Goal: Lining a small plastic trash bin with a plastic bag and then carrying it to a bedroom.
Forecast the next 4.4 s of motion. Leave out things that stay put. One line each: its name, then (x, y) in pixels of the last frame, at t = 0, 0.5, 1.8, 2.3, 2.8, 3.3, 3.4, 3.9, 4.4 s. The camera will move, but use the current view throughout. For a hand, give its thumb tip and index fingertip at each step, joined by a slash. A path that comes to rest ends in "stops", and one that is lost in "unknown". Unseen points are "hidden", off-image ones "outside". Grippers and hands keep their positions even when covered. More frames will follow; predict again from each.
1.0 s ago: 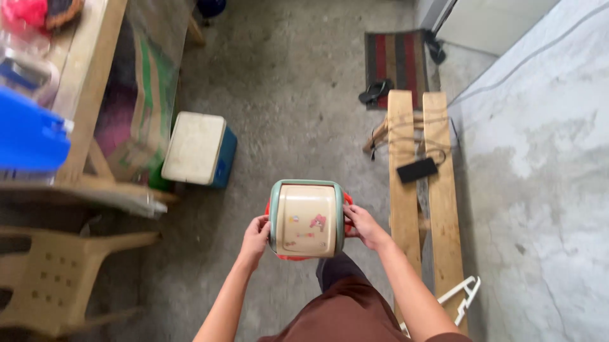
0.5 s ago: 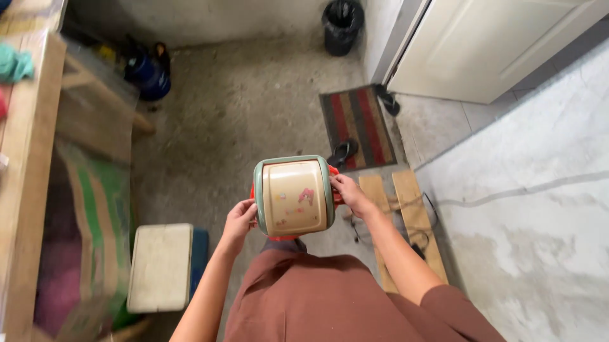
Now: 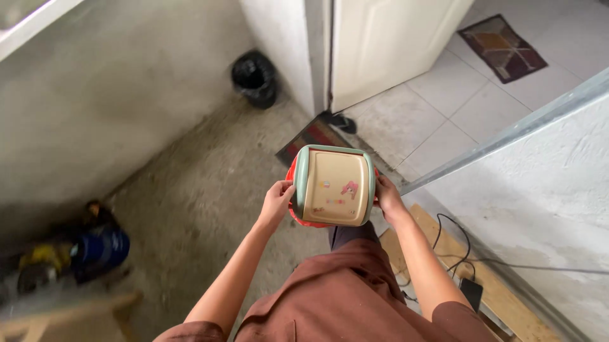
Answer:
small green trash bin with cream swing lid and red liner: (332, 186) (414, 44) outside outside outside outside outside outside outside
left hand: (293, 186)/(295, 184) (373, 52)/(373, 58) outside outside outside outside outside outside outside
right hand: (374, 175)/(367, 183) (452, 60)/(441, 70) outside outside outside outside outside outside outside

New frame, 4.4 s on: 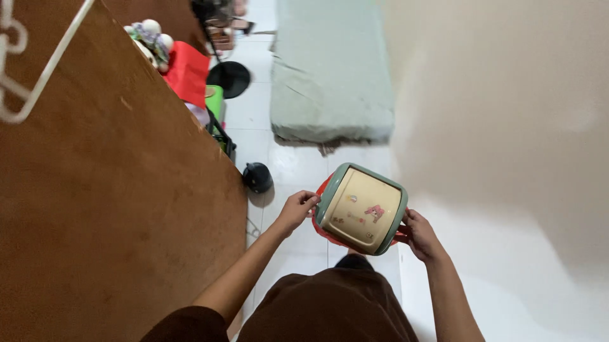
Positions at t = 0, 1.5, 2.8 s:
small green trash bin with cream swing lid and red liner: (361, 209) (175, 18) (158, 67)
left hand: (315, 197)/(319, 199) (198, 45)/(196, 60) (207, 50)/(218, 55)
right hand: (404, 210)/(393, 210) (187, 16)/(189, 17) (206, 61)/(206, 66)

